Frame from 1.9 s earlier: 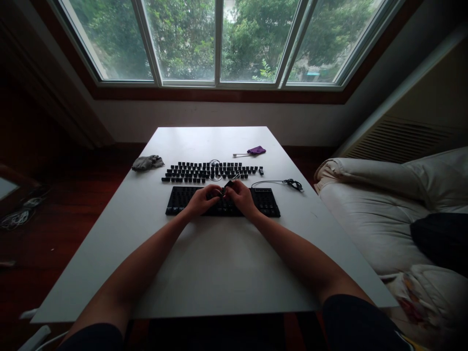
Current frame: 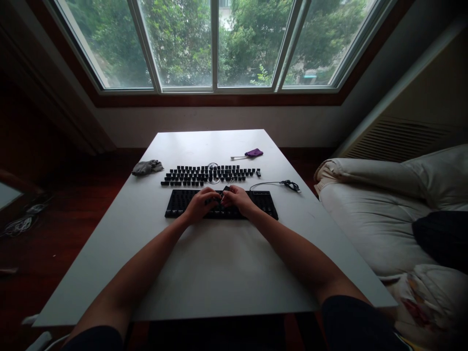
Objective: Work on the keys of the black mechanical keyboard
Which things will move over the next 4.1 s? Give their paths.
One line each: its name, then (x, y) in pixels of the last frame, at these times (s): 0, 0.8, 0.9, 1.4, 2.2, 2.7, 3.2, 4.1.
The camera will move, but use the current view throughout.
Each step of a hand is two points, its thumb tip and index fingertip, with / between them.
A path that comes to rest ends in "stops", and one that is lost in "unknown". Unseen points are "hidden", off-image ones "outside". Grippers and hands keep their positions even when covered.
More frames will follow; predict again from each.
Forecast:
small black keycap: (219, 199) (203, 185) (204, 183) stops
left hand: (218, 203)/(222, 199) (204, 186)/(205, 183) (205, 185)/(206, 182) (206, 184)/(208, 182) (207, 182)/(209, 179) (215, 202)/(217, 199) (215, 204)/(218, 198) (214, 207)/(220, 203)
right hand: (222, 192)/(227, 193) (223, 191)/(228, 193) (223, 192)/(228, 193) (223, 192)/(228, 193) (224, 192)/(227, 193) (225, 190)/(226, 191) (223, 203)/(223, 202) (227, 189)/(229, 190)

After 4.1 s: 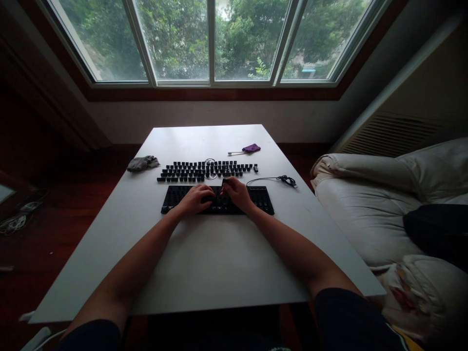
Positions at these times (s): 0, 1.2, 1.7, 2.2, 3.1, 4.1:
left hand: (211, 203)/(216, 198) (208, 192)/(213, 189) (211, 193)/(213, 191) (210, 196)/(213, 192) (208, 181)/(210, 178) (209, 184)/(210, 183)

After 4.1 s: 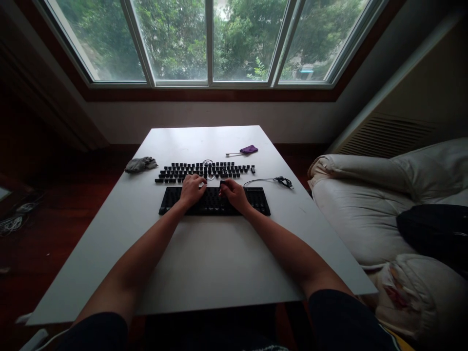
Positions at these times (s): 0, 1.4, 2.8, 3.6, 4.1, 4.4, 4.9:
left hand: (206, 185)/(207, 185) (218, 209)/(219, 200) stops

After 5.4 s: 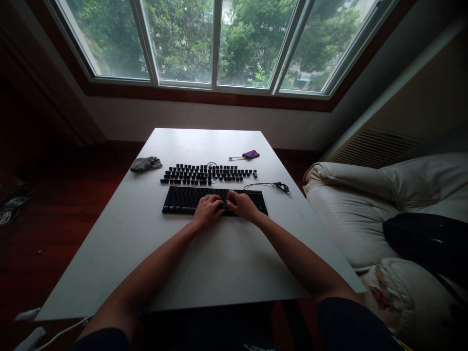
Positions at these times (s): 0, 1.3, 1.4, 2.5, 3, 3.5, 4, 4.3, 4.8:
wire keycap puller: (227, 199) (227, 197) (226, 197) (227, 201) (238, 195) (232, 201) (238, 198) stops
wide black keycap: hidden hidden hidden hidden hidden (223, 204) (223, 198) (221, 190) (220, 182)
left hand: (223, 211)/(225, 205) (224, 210)/(225, 205) (224, 211)/(225, 205) (224, 211)/(225, 204) (224, 211)/(225, 203) (225, 207)/(226, 203) (225, 202)/(226, 199) (223, 194)/(223, 192) (218, 184)/(221, 180)
right hand: (228, 202)/(228, 201) (225, 196)/(227, 196) (224, 197)/(226, 196) (227, 204)/(228, 202) (239, 195)/(238, 195) (232, 204)/(232, 201) (238, 198)/(237, 198) stops

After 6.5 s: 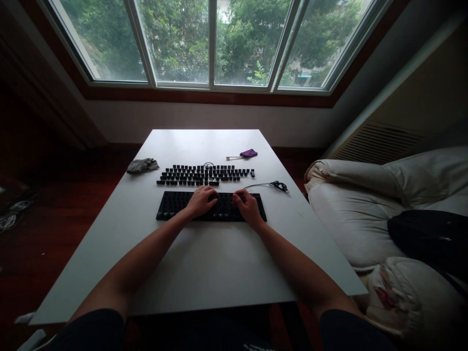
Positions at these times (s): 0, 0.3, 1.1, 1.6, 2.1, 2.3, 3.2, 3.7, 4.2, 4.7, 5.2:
black mechanical keyboard: (211, 207) (205, 207) (195, 204) stops
wire keycap puller: (235, 196) (238, 190) (232, 195) (231, 193) (230, 192) (232, 194) (228, 198) (225, 201) (229, 197) (225, 200) (226, 201)
left hand: (217, 200)/(219, 196) (214, 214)/(216, 203) (218, 215)/(220, 208) (217, 215)/(221, 210) (217, 215)/(221, 210) (217, 215)/(221, 211) (217, 215)/(221, 211) (217, 215)/(221, 211) (218, 215)/(221, 210) (217, 211)/(219, 206) (217, 212)/(219, 204)
right hand: (235, 195)/(235, 195) (241, 190)/(241, 186) (237, 191)/(235, 192) (236, 192)/(236, 182) (236, 192)/(233, 187) (236, 193)/(235, 189) (229, 198)/(229, 196) (225, 205)/(223, 204) (231, 197)/(231, 196) (224, 204)/(224, 203) (225, 203)/(225, 200)

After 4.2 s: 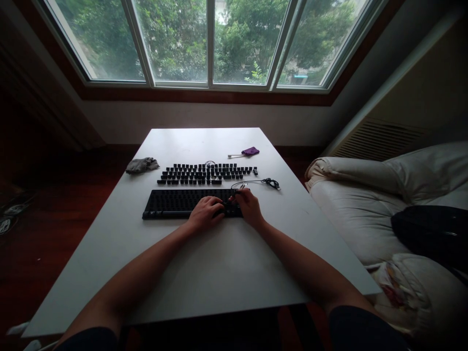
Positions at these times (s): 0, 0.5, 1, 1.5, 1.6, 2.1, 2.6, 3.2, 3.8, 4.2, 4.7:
wire keycap puller: (235, 195) (231, 199) (231, 199) (232, 197) (232, 197) (233, 197) (237, 198) (228, 203) (225, 203) (225, 202) (229, 201)
right hand: (237, 195)/(236, 195) (230, 203)/(229, 202) (230, 201)/(231, 199) (230, 200)/(231, 198) (231, 200)/(231, 198) (235, 197)/(235, 196) (234, 203)/(234, 197) (227, 205)/(226, 203) (225, 207)/(224, 202) (225, 208)/(223, 202) (229, 203)/(227, 198)

